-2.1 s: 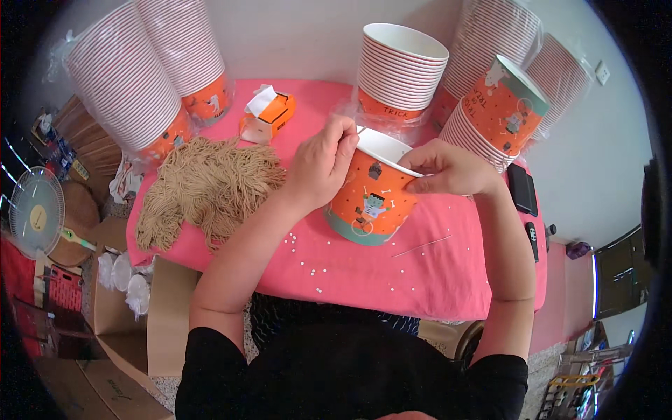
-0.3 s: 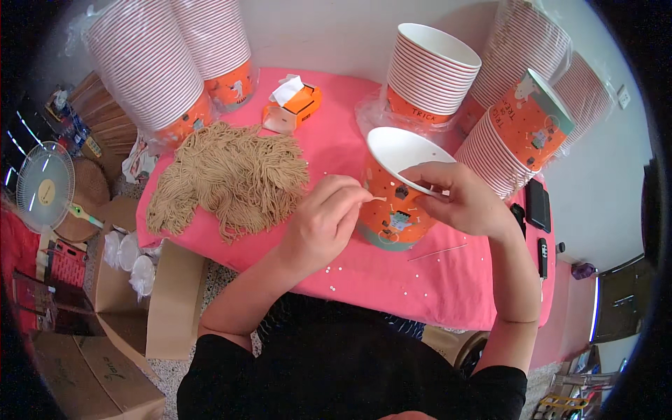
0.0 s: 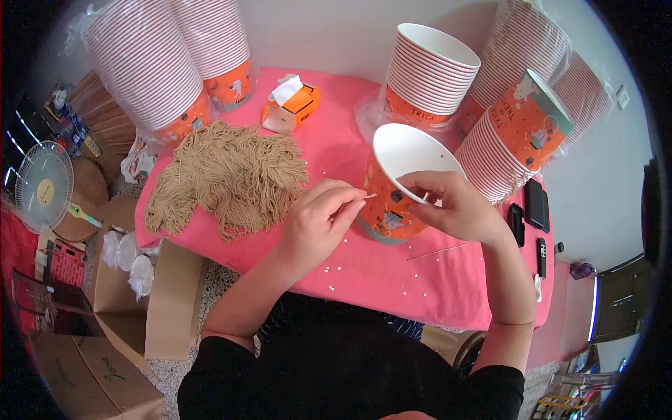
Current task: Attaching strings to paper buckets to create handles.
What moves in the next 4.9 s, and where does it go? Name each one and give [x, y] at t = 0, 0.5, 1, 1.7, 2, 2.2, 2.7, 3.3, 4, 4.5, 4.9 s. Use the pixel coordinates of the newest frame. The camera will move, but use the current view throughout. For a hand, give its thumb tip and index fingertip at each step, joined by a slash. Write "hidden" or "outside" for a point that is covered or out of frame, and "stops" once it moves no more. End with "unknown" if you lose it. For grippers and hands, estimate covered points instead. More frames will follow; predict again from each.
orange Halloween paper bucket: [410, 185] [407, 187] [404, 189] [405, 189] [404, 189] [405, 190] [405, 190] [405, 190] [423, 185] [422, 206] [388, 155]
piece of tan twine: [369, 196] [374, 215] [369, 231] [367, 228] [367, 227] [368, 226] [371, 229] [377, 216] [412, 185] [483, 218] [378, 169]
left hand: [357, 203]/[357, 195] [367, 223]/[365, 221] [364, 236]/[362, 235] [363, 236]/[360, 235] [364, 234]/[361, 232] [367, 233]/[364, 231] [365, 240]/[365, 237] [367, 232]/[364, 222] [316, 185]/[312, 179] [382, 240]/[377, 219] [333, 153]/[342, 133]
right hand: [413, 210]/[394, 190] [401, 228]/[389, 200] [402, 235]/[388, 211] [395, 244]/[386, 220] [397, 235]/[385, 221] [390, 221]/[377, 214] [387, 226]/[379, 225] [395, 210]/[392, 205] [560, 174]/[557, 171] [567, 184]/[565, 179] [525, 208]/[525, 207]

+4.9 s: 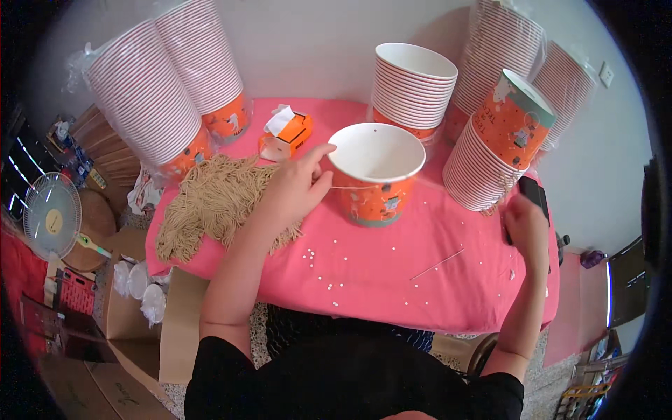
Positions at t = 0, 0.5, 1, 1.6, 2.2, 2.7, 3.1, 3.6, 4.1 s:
orange Halloween paper bucket: [376, 174] [387, 187] stops
piece of tan twine: [370, 188] [383, 210] [380, 212] [376, 217] [380, 214] [383, 227] [381, 225] [374, 236] [375, 238]
left hand: [325, 177]/[333, 158] [338, 225]/[356, 223] [339, 210]/[340, 205] [357, 206]/[357, 200] [366, 220]/[366, 216] [362, 210]/[365, 210] [362, 224]/[363, 220] [367, 230]/[366, 222] [367, 229]/[368, 226]
right hand: [518, 206]/[518, 206] [409, 210]/[414, 198] [400, 199]/[402, 196] [396, 199]/[397, 203] [392, 204]/[389, 196] [393, 219]/[395, 209] [391, 220]/[394, 212] [379, 226]/[383, 221] [376, 229]/[391, 231]

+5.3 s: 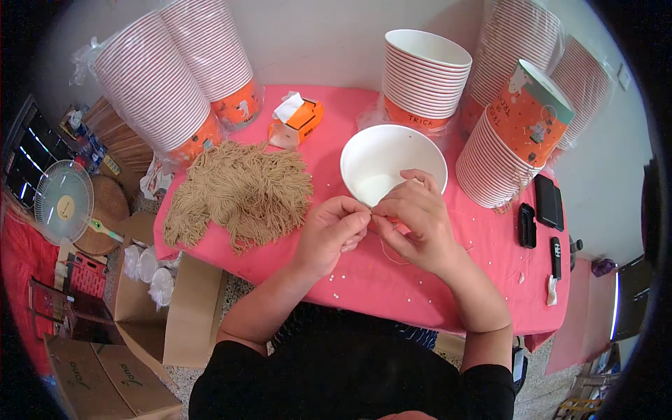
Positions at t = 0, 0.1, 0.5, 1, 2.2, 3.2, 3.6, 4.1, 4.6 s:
orange Halloween paper bucket: [392, 176] [392, 176] [392, 176] [392, 176] [383, 189] [394, 192] [388, 192] [371, 199] [371, 199]
piece of tan twine: [380, 233] [381, 231] [381, 212] [382, 212] [373, 207] [414, 195] [427, 204] [427, 196] [417, 189]
left hand: [362, 215]/[365, 214] [362, 215]/[367, 214] [367, 210]/[372, 205] [364, 221]/[366, 214] [370, 216]/[365, 207] [358, 236]/[363, 214] [362, 216]/[357, 191] [391, 204]/[401, 169] [370, 185]/[366, 186]
right hand: [380, 222]/[382, 214] [382, 217]/[385, 210] [390, 211]/[393, 208] [395, 209]/[399, 205] [388, 212]/[385, 205] [459, 168]/[464, 165] [470, 201]/[471, 196] [458, 191]/[457, 185] [453, 194]/[453, 195]

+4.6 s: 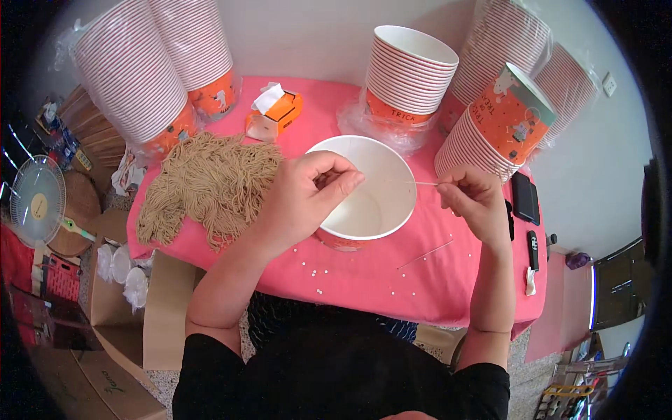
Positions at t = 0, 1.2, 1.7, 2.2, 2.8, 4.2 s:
piece of tan twine: [404, 183] [416, 192] [416, 192] [417, 190] [417, 196] [395, 214]
left hand: [358, 178]/[353, 179] [401, 191]/[397, 188] [402, 188]/[398, 185] [404, 186]/[401, 184] [385, 203]/[393, 202] [381, 209]/[387, 202]
right hand: [439, 188]/[438, 189] [419, 197]/[417, 192] [416, 200]/[413, 190] [417, 198]/[414, 188] [444, 181]/[446, 182] [412, 205]/[418, 200]

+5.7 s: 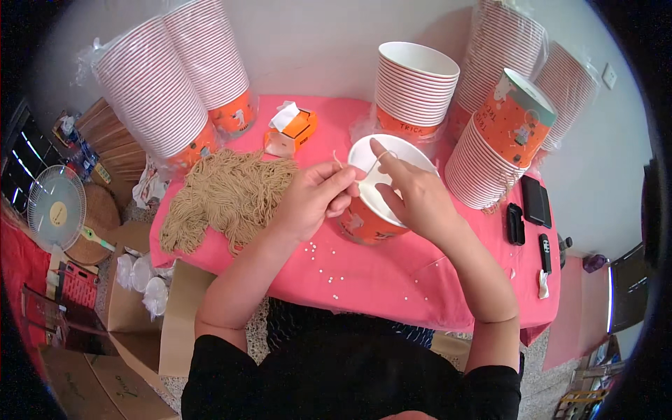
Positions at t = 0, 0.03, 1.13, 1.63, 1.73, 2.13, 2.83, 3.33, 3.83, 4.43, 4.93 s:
orange Halloween paper bucket: [386, 190] [386, 190] [373, 199] stops
piece of tan twine: [373, 166] [374, 166] [346, 186] [334, 199] [334, 201] [333, 207] [337, 204] [335, 200] [337, 200] [339, 202] [344, 207]
left hand: [348, 173]/[362, 179] [347, 172]/[361, 179] [339, 199]/[344, 192] [327, 202]/[329, 188] [329, 201]/[332, 189] [328, 204]/[330, 201] [331, 201]/[329, 188] [328, 203]/[329, 190] [332, 204]/[329, 189] [335, 210]/[328, 201] [338, 213]/[335, 206]
right hand: [384, 191]/[379, 146] [383, 189]/[377, 143] [359, 194]/[358, 190] [346, 198]/[346, 197] [344, 203]/[346, 200] [343, 212]/[348, 210] [347, 214]/[356, 214] [347, 217]/[349, 214] [346, 210]/[344, 205] [342, 211]/[345, 210] [349, 217]/[351, 212]

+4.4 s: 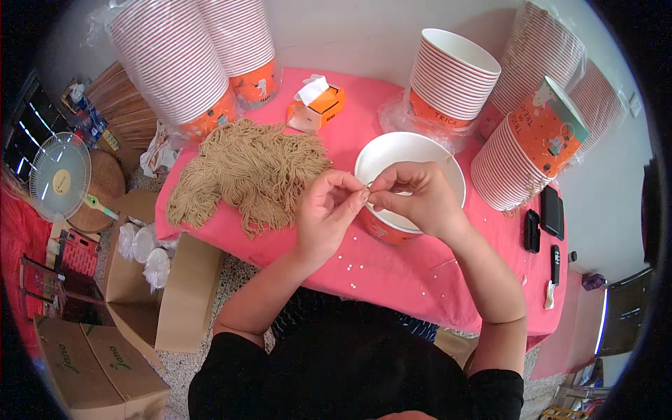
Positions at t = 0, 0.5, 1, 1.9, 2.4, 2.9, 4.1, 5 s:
orange Halloween paper bucket: [407, 187] [407, 187] [407, 187] [407, 187] [407, 187] [407, 187] [401, 214] [444, 210]
piece of tan twine: [370, 187] [374, 192] [380, 184] [373, 185] [385, 167] [387, 171] [381, 178] [469, 190]
left hand: [364, 195]/[359, 185] [367, 198]/[365, 190] [362, 189]/[365, 180] [364, 182]/[365, 180] [341, 165]/[345, 165] [347, 167]/[349, 169] [359, 186]/[356, 184] [399, 255]/[377, 163]
right hand: [372, 196]/[376, 196] [379, 204]/[381, 198] [388, 194]/[392, 185] [381, 195]/[385, 187] [366, 194]/[369, 194] [378, 219]/[379, 211] [415, 183]/[426, 182] [453, 148]/[451, 154]

